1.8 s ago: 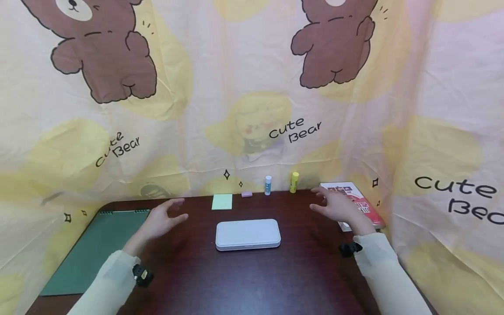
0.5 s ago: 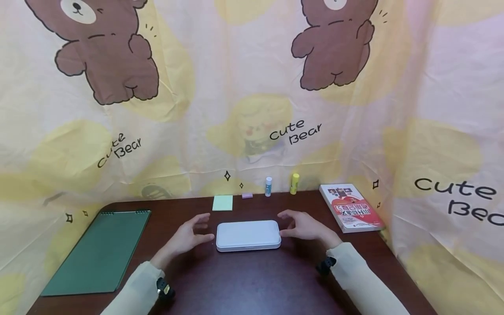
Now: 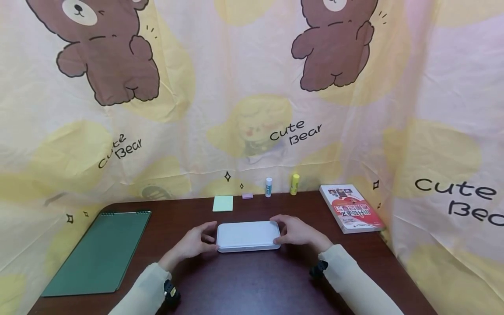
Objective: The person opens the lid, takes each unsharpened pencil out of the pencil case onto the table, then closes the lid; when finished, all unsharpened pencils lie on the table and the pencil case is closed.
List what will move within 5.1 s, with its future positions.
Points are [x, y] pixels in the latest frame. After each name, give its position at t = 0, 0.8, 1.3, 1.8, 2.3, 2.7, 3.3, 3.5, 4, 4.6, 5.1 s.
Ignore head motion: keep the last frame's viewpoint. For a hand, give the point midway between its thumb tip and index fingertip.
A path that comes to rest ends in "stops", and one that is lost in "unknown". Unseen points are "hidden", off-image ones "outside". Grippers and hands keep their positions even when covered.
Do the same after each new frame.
white pencil case: [248, 236] [243, 236] [242, 236] [242, 235] [241, 235] [241, 235] [240, 234] [241, 233] [241, 230] stops
right hand: [276, 232] [270, 234] [267, 234] [267, 233] [268, 228] [269, 222] [268, 217] [268, 216] [274, 217] [269, 226] [266, 233]

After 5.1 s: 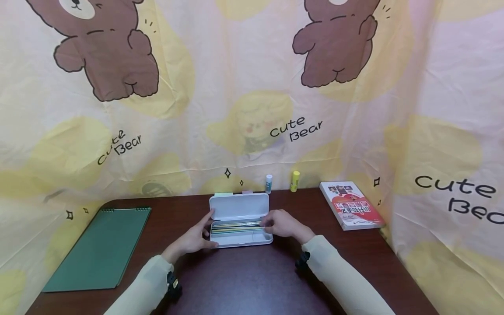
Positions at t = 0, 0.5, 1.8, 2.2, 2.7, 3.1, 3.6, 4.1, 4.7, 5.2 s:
yellow pencil: hidden [238, 228] [263, 215] [276, 211] [291, 212] [296, 217] stops
right hand: [266, 229] [265, 230] [288, 215] [303, 212] [317, 213] [321, 217] [320, 219] [314, 217] [295, 216] [277, 221]

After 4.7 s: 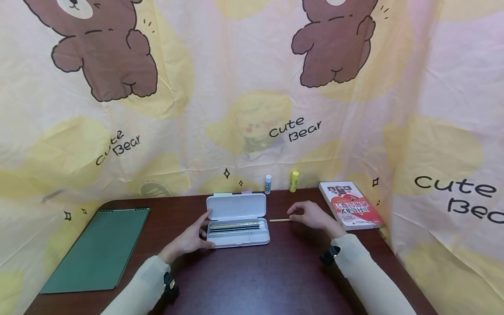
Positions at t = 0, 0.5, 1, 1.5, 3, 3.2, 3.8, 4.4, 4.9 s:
blue pencil: hidden hidden hidden hidden [238, 228] [242, 225] [265, 220] [287, 217] [296, 222]
right hand: [294, 216] [276, 222] [265, 228] [261, 232] [264, 228] [268, 226] [288, 220] [311, 219] [319, 222]

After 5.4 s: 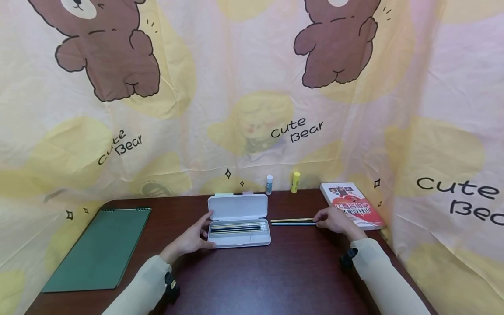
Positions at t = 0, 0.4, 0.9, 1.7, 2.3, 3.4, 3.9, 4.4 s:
right hand: [320, 224] [318, 222] [307, 221] [284, 223] [268, 226] [262, 233] stops

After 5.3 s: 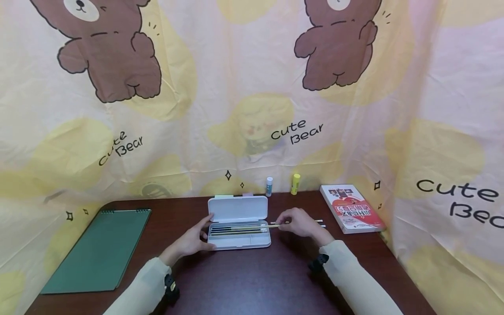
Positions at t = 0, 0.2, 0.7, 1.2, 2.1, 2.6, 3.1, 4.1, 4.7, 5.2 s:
yellow pencil: [260, 227] [268, 224] [289, 224] [299, 227] stops
right hand: [282, 227] [291, 224] [311, 226] [322, 228] [321, 228] [309, 224] [291, 223] [266, 231] [263, 235] [263, 235]

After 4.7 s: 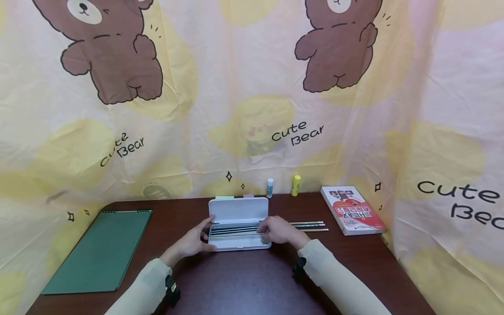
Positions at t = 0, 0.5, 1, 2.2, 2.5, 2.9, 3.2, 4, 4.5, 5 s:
yellow pencil: [238, 234] [238, 234] [239, 233] [276, 224] [290, 225] [300, 228] [301, 232] stops
right hand: [263, 236] [263, 236] [264, 235] [300, 226] [314, 226] [323, 229] [325, 232] [322, 231] [306, 227] [287, 228]

